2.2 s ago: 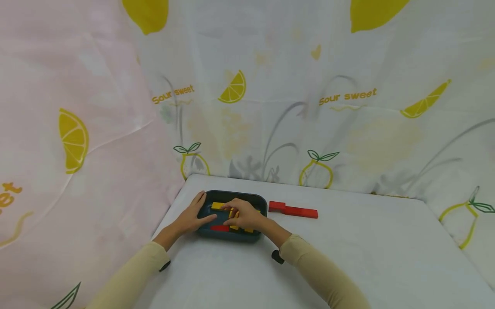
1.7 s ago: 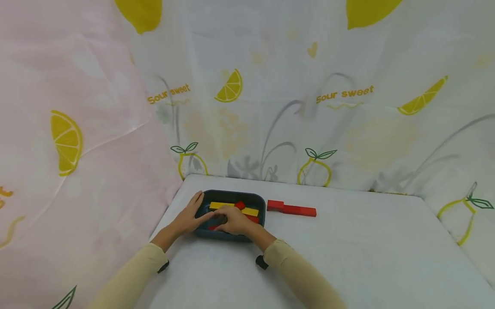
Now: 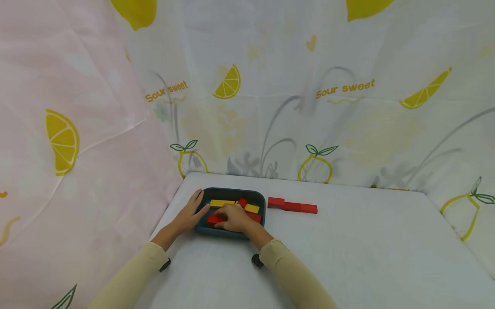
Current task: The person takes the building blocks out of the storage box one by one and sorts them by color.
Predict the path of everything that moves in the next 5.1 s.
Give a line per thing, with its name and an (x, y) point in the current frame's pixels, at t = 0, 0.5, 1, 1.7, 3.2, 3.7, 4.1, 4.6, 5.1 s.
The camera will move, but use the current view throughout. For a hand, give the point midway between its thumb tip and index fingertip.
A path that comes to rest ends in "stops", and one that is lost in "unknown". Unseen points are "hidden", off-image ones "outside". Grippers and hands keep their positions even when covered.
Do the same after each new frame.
red rectangular block: (216, 220) (218, 210) (219, 206) (227, 197) (328, 203) (331, 210) (330, 210) (328, 210) (326, 210)
right hand: (209, 221) (211, 212) (212, 207) (220, 195) (323, 206) (326, 214) (325, 214) (322, 214) (321, 213)

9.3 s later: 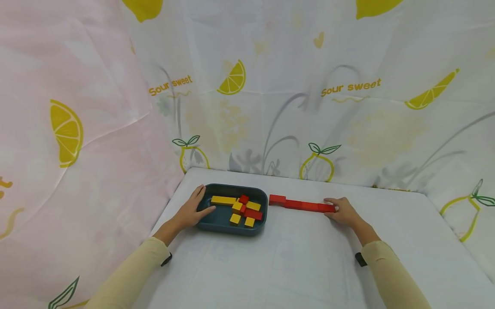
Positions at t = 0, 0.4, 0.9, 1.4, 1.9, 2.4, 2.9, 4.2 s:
right hand: (321, 209) (323, 209) (328, 209) (293, 196) (254, 205) (240, 215) (244, 217) (237, 215)

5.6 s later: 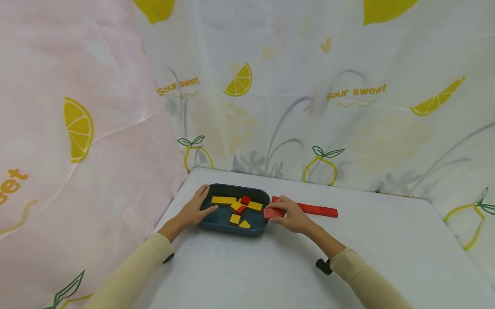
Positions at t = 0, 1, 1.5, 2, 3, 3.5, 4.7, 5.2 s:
red rectangular block: (274, 213) (331, 209) (348, 209) (353, 213) (350, 215) (347, 213) stops
right hand: (263, 215) (321, 211) (339, 210) (345, 215) (342, 218) (340, 216) stops

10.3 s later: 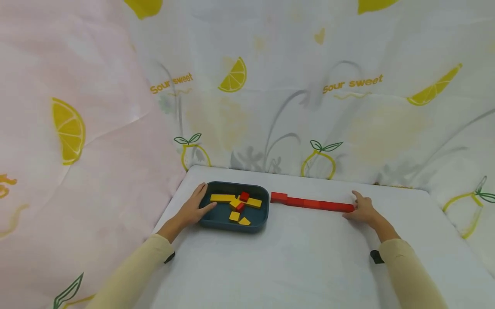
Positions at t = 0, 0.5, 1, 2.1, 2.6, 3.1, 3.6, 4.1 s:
small red square block: (240, 207) (240, 207) (240, 207) (239, 205) (239, 199) (234, 195) (237, 193) (232, 197)
right hand: (345, 203) (301, 189) (237, 201) (230, 205) (229, 200) (227, 198) (229, 193) (225, 197)

